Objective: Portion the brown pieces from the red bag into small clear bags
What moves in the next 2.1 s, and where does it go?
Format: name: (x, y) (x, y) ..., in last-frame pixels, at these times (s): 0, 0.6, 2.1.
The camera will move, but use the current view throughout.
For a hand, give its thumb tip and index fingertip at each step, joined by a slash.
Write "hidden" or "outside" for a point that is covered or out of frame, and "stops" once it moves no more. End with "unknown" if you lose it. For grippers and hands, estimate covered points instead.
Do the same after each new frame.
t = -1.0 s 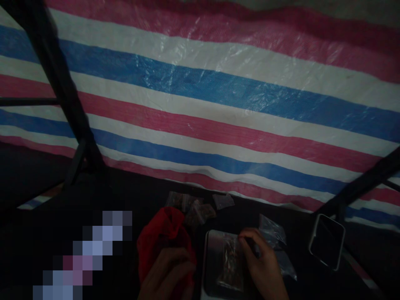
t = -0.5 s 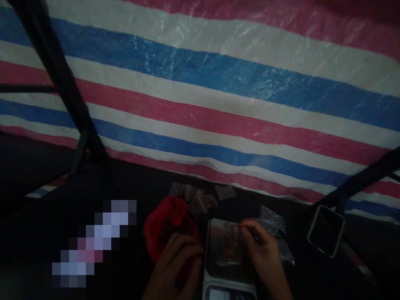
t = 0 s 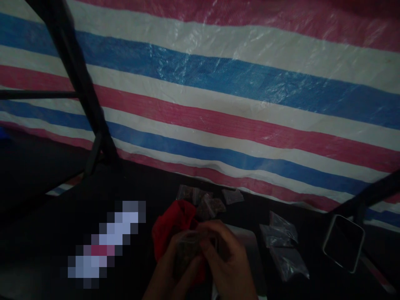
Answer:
small clear bag of brown pieces: (189, 250) (198, 251) (246, 256)
red plastic bag: (175, 233) (175, 233) (185, 229)
left hand: (197, 253)/(197, 233) (192, 260)/(200, 236) (176, 255)/(191, 249)
right hand: (200, 237)/(195, 232) (212, 237)/(211, 233) (255, 231)/(250, 225)

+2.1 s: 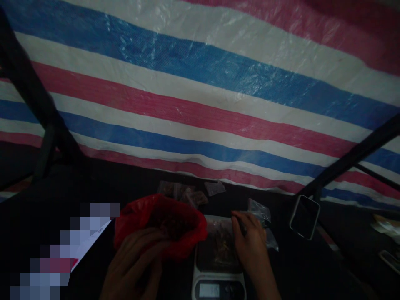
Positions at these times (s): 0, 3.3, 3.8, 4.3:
small clear bag of brown pieces: (224, 244) (224, 244) (225, 240) (178, 235)
right hand: (233, 218)/(229, 213) (239, 216)/(231, 212) (230, 221)/(226, 220) (182, 221)/(186, 206)

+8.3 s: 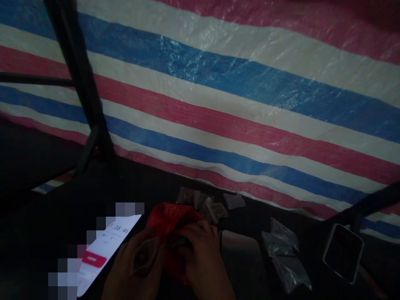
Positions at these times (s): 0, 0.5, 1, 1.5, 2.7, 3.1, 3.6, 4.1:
small clear bag of brown pieces: (144, 257) (142, 251) (163, 253) (159, 250) (163, 252) (151, 249) (152, 250) (159, 250)
small clear scoop cup: (180, 244) (182, 236) (186, 241) (192, 228) (169, 242) (184, 238) (183, 230) (170, 238)
left hand: (160, 241)/(151, 233) (161, 239)/(153, 229) (170, 244)/(170, 235) (169, 239)/(165, 234) (164, 246)/(169, 236) (163, 237)/(162, 233) (162, 238)/(163, 236) (163, 242)/(164, 234)
right hand: (189, 247)/(174, 236) (190, 239)/(178, 227) (194, 246)/(187, 232) (199, 236)/(188, 223) (183, 248)/(163, 234) (194, 242)/(181, 227) (191, 237)/(187, 223) (181, 242)/(169, 230)

